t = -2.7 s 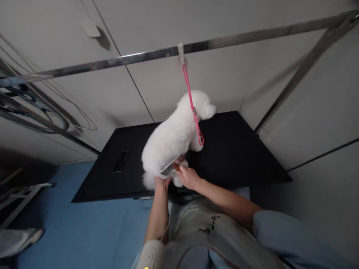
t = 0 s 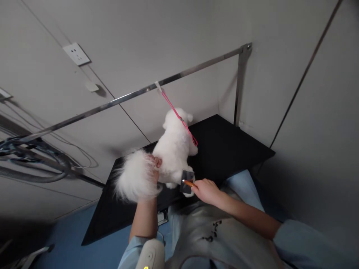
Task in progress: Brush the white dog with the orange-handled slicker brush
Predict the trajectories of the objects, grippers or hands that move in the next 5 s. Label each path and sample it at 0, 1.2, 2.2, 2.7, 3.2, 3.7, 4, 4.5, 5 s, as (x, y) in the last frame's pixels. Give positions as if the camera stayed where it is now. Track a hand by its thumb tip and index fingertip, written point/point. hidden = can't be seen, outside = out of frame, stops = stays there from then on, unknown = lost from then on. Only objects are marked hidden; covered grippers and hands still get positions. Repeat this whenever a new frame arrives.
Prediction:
orange-handled slicker brush: (188, 183) (178, 168) (187, 182) (191, 185) (189, 172) (186, 173) (190, 175) (188, 157) (187, 178)
fluffy white dog: (171, 151) (165, 149) (172, 152) (173, 150) (172, 147) (172, 145) (172, 144) (167, 138) (169, 139)
left hand: (143, 155)/(148, 161) (150, 154)/(151, 166) (157, 150)/(158, 161) (160, 146)/(161, 155) (158, 145)/(160, 156) (164, 145)/(163, 158) (165, 143)/(165, 158) (180, 141)/(179, 148) unknown
right hand: (187, 184)/(191, 188) (189, 167)/(192, 171) (194, 190)/(198, 194) (189, 191)/(192, 195) (190, 186)/(193, 189) (188, 182)/(191, 184) (191, 180)/(195, 182) (190, 174)/(193, 176) (185, 180)/(187, 183)

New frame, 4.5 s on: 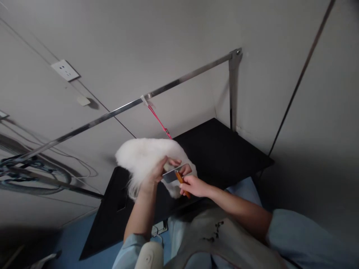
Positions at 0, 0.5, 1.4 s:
orange-handled slicker brush: (178, 175) (178, 197) (184, 196)
fluffy white dog: (154, 157) (157, 158) (161, 161)
right hand: (180, 194)/(183, 197) (176, 200)/(178, 203) (181, 200)/(183, 203)

